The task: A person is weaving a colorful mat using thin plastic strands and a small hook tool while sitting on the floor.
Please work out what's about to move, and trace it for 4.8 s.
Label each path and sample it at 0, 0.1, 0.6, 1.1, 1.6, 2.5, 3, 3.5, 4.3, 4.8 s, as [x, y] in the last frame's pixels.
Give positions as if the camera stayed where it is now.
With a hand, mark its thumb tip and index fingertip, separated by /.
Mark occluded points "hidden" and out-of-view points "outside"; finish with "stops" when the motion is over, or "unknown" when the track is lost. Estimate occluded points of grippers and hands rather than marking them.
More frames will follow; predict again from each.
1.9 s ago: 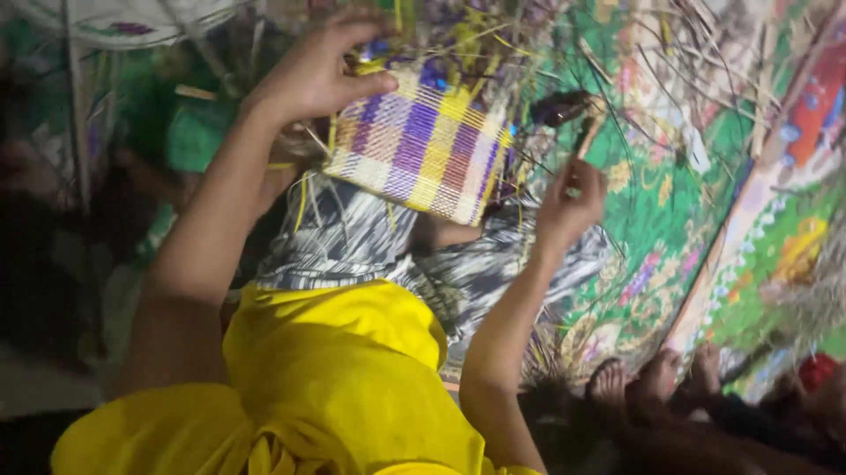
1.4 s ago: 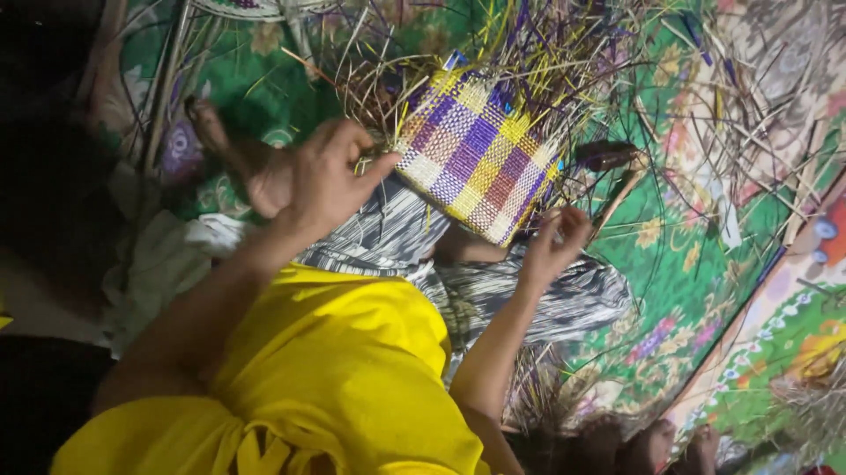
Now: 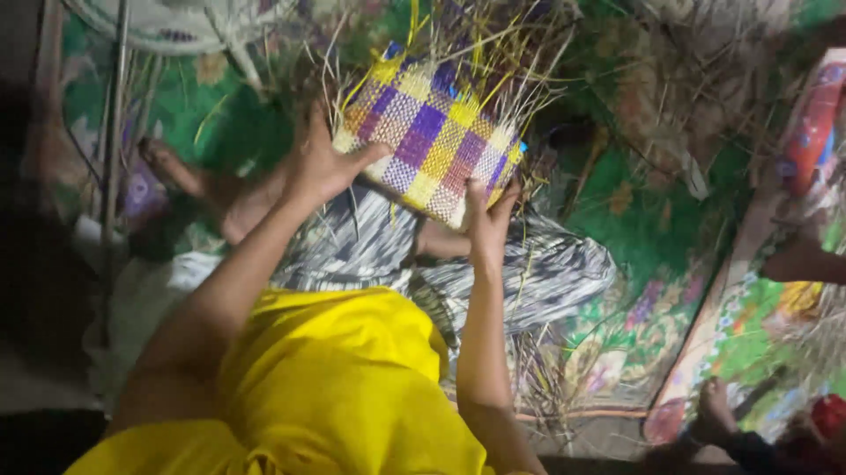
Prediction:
purple and yellow checkered woven piece: [428, 142] [431, 146] [452, 148] [448, 134] [502, 130] [436, 173] [447, 179] [446, 188] [486, 196] [478, 181]
left hand: [386, 148]/[331, 107] [398, 156]/[361, 119] [396, 156]/[380, 126] [417, 61]/[398, 1] [453, 53]/[448, 31] [412, 131]/[403, 70] [263, 37]/[260, 34] [399, 123]/[413, 111] [298, 60]/[299, 62] [437, 229]/[405, 160]
right hand: [469, 180]/[516, 175] [458, 185]/[523, 165] [375, 214]/[419, 136] [523, 213]/[523, 189] [590, 147]/[624, 124] [499, 165]/[523, 151] [537, 213]/[541, 195] [477, 144]/[475, 113] [526, 179]/[556, 160] [494, 191]/[480, 197]

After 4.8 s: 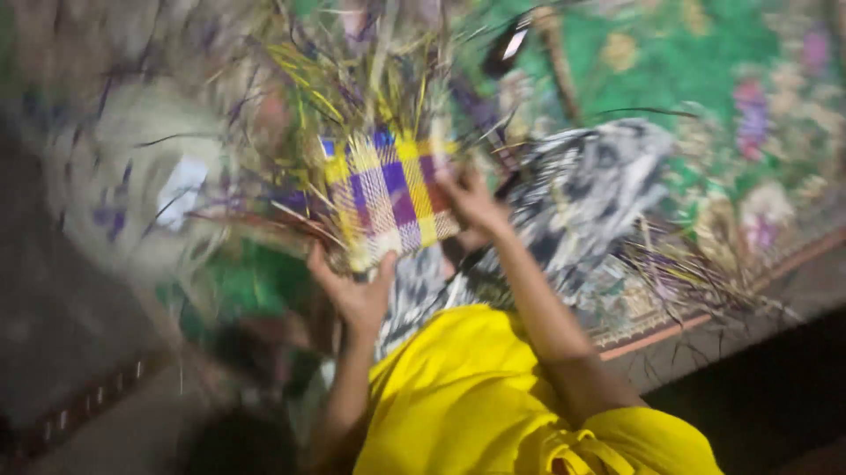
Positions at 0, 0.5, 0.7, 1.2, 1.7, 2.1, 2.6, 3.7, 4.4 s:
purple and yellow checkered woven piece: [390, 195] [435, 189] [421, 178] [437, 190] [433, 193] [436, 193] [433, 192] [426, 194] [419, 188]
left hand: [397, 255]/[321, 238] [398, 248]/[376, 235] [411, 226]/[414, 205] [440, 233]/[416, 197] [416, 205]/[424, 209] [405, 202]/[391, 200] [428, 215]/[416, 205] [422, 187]/[415, 163] [427, 245]/[409, 237]
right hand: [438, 174]/[442, 184] [467, 212]/[464, 196] [451, 214]/[449, 193] [495, 230]/[479, 194] [468, 193]/[463, 191] [449, 213]/[472, 189] [467, 196]/[474, 191] [447, 243]/[455, 209] [441, 237]/[455, 226]

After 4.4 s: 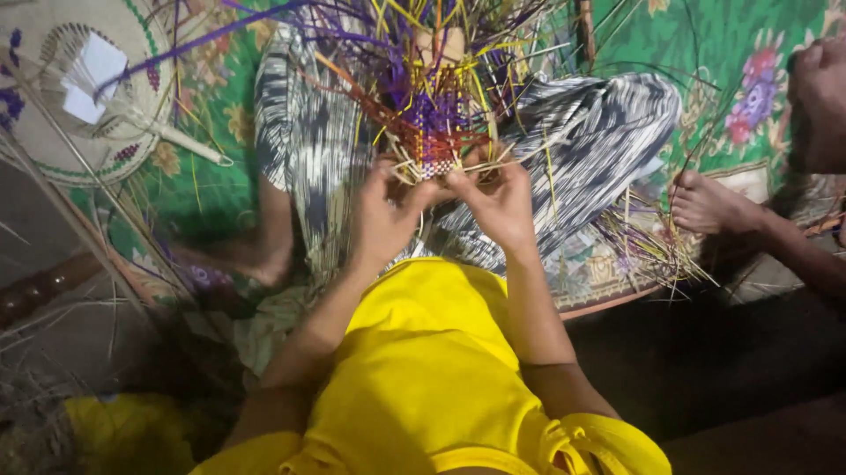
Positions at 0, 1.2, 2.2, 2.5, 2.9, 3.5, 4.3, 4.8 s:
purple and yellow checkered woven piece: [436, 112] [434, 118] [433, 121] [447, 120] [453, 106] [490, 85] [441, 72] [441, 105]
left hand: [434, 189]/[410, 173] [412, 154]/[412, 145] [432, 135]/[418, 113] [432, 115]/[433, 112] [290, 121]/[282, 99] [369, 154]/[379, 132] [327, 118]/[331, 93] [355, 68]/[349, 28]
right hand: [447, 177]/[465, 164] [464, 149]/[467, 134] [456, 119]/[457, 114] [476, 111]/[469, 97] [515, 103]/[491, 103] [520, 100]/[491, 81] [610, 121]/[605, 92] [486, 41]/[488, 3]

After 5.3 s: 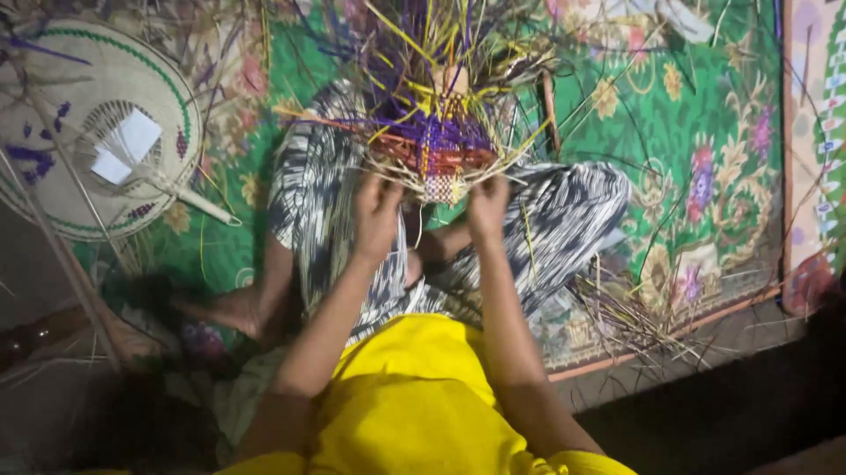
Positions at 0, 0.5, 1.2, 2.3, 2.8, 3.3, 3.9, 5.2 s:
purple and yellow checkered woven piece: [443, 136] [443, 145] [418, 92] [479, 143] [488, 137] [457, 165] [489, 172] [494, 165]
hook tool with curved black handle: hidden hidden hidden hidden hidden [579, 277] [556, 238] [552, 253]
left hand: [399, 181]/[395, 154] [416, 179]/[415, 176] [427, 134]/[417, 136] [472, 176]/[465, 155] [441, 145]/[447, 160] [387, 223]/[385, 210] [479, 208]/[457, 175] [483, 200]/[484, 199]
right hand: [471, 177]/[476, 156] [459, 171]/[464, 162] [428, 93]/[428, 86] unknown

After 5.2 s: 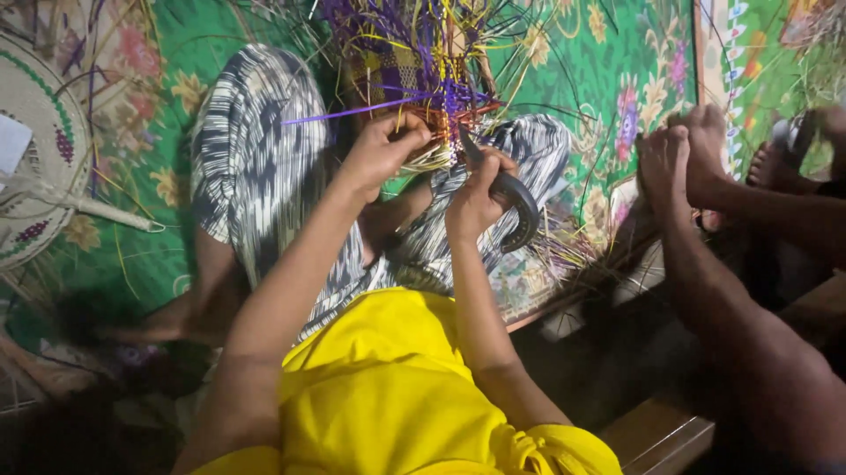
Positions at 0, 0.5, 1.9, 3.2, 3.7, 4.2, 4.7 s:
purple and yellow checkered woven piece: [436, 95] [432, 95] [432, 105] [430, 107] [423, 107] [433, 107] [420, 106]
hook tool with curved black handle: [508, 187] [505, 186] [499, 187] [466, 209] [473, 197] stops
left hand: [429, 138]/[429, 136] [431, 152]/[430, 146] [416, 145]/[413, 127] [425, 158]/[427, 162] [407, 146]/[403, 135] [417, 142]/[415, 138] [424, 158]/[431, 156]
right hand: [493, 150]/[486, 155] [484, 149]/[494, 154] [484, 161]/[481, 159] [434, 167]/[447, 177] [445, 168]/[458, 180] [455, 158]/[464, 172] [442, 159]/[453, 169]

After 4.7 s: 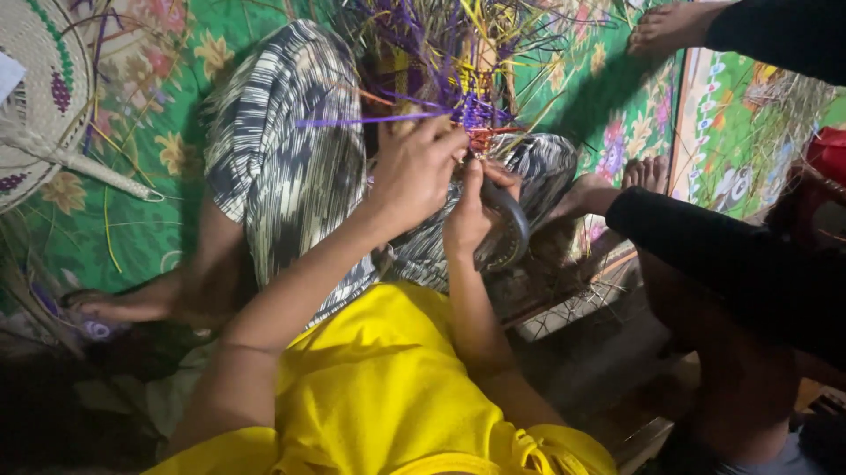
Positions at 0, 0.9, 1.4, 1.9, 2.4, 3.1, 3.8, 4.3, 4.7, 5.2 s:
purple and yellow checkered woven piece: [460, 106] [458, 107] [455, 106] [453, 104] [465, 107] [464, 111] [475, 116] [465, 111] stops
left hand: [455, 156]/[462, 156] [442, 149]/[439, 145] [448, 154]/[446, 159] [420, 131]/[427, 129] [438, 116]/[450, 111] [433, 125]/[438, 132] [419, 143]/[413, 141] [434, 168]/[429, 161] [446, 128]/[442, 132] [444, 134]/[440, 133]
right hand: [470, 160]/[479, 172] [471, 164]/[480, 178] [463, 164]/[469, 178] [457, 175]/[466, 181] [482, 168]/[487, 166] [476, 160]/[487, 172] [479, 162]/[488, 173] [474, 161]/[485, 170] [482, 155]/[491, 168] [478, 154]/[493, 169]

